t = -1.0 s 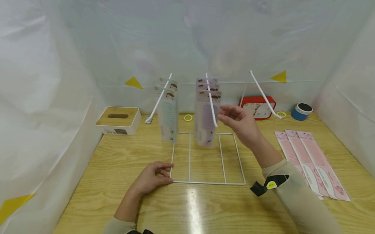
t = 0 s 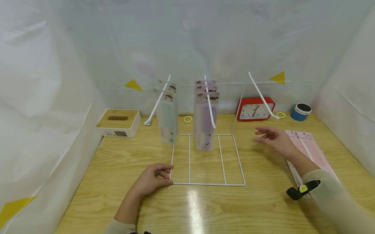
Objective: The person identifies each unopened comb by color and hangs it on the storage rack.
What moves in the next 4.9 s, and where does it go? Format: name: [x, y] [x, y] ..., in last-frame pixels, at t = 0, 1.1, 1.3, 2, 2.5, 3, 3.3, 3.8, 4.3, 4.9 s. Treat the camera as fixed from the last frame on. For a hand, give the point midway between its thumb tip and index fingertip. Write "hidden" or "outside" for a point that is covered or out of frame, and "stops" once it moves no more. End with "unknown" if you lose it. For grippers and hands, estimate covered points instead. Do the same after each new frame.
pink comb in clear packaging: [293, 169] [294, 163] [294, 164] [294, 167] [288, 170] [269, 159] [266, 160] [263, 149] [254, 128] [248, 112]
right hand: [258, 133] [281, 135] [282, 134] [281, 129] [283, 125] [297, 128] [298, 123] [293, 112] [275, 94] [264, 76]

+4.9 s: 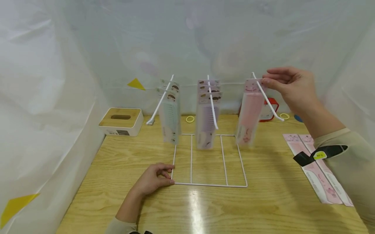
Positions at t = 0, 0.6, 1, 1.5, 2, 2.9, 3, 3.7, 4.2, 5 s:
pink comb in clear packaging: [251, 113] [248, 107] [244, 106] stops
pink comb in clear packaging: [311, 168] [311, 168] [311, 168] [311, 168] [311, 168] [303, 170] [303, 170] [291, 166] [275, 150] [271, 148]
right hand: [268, 76] [267, 76] [275, 88] [283, 116] [289, 133] [289, 137] [292, 134] [295, 125] [303, 127] [299, 118]

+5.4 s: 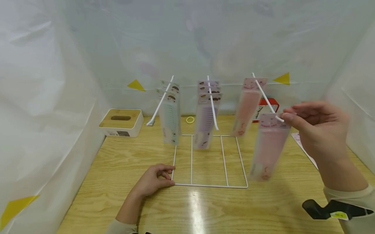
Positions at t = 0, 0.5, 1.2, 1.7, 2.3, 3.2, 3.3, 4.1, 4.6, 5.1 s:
pink comb in clear packaging: [269, 147] [258, 131] [251, 117] [250, 114] [246, 113] stops
pink comb in clear packaging: [314, 162] [314, 162] [314, 162] [314, 162] [314, 162] [319, 163] [319, 164] [312, 169] [306, 165] [289, 167]
right hand: [291, 114] [280, 100] [270, 86] [268, 82] [279, 105] [295, 134] [295, 135] [303, 132] [301, 123] [297, 130]

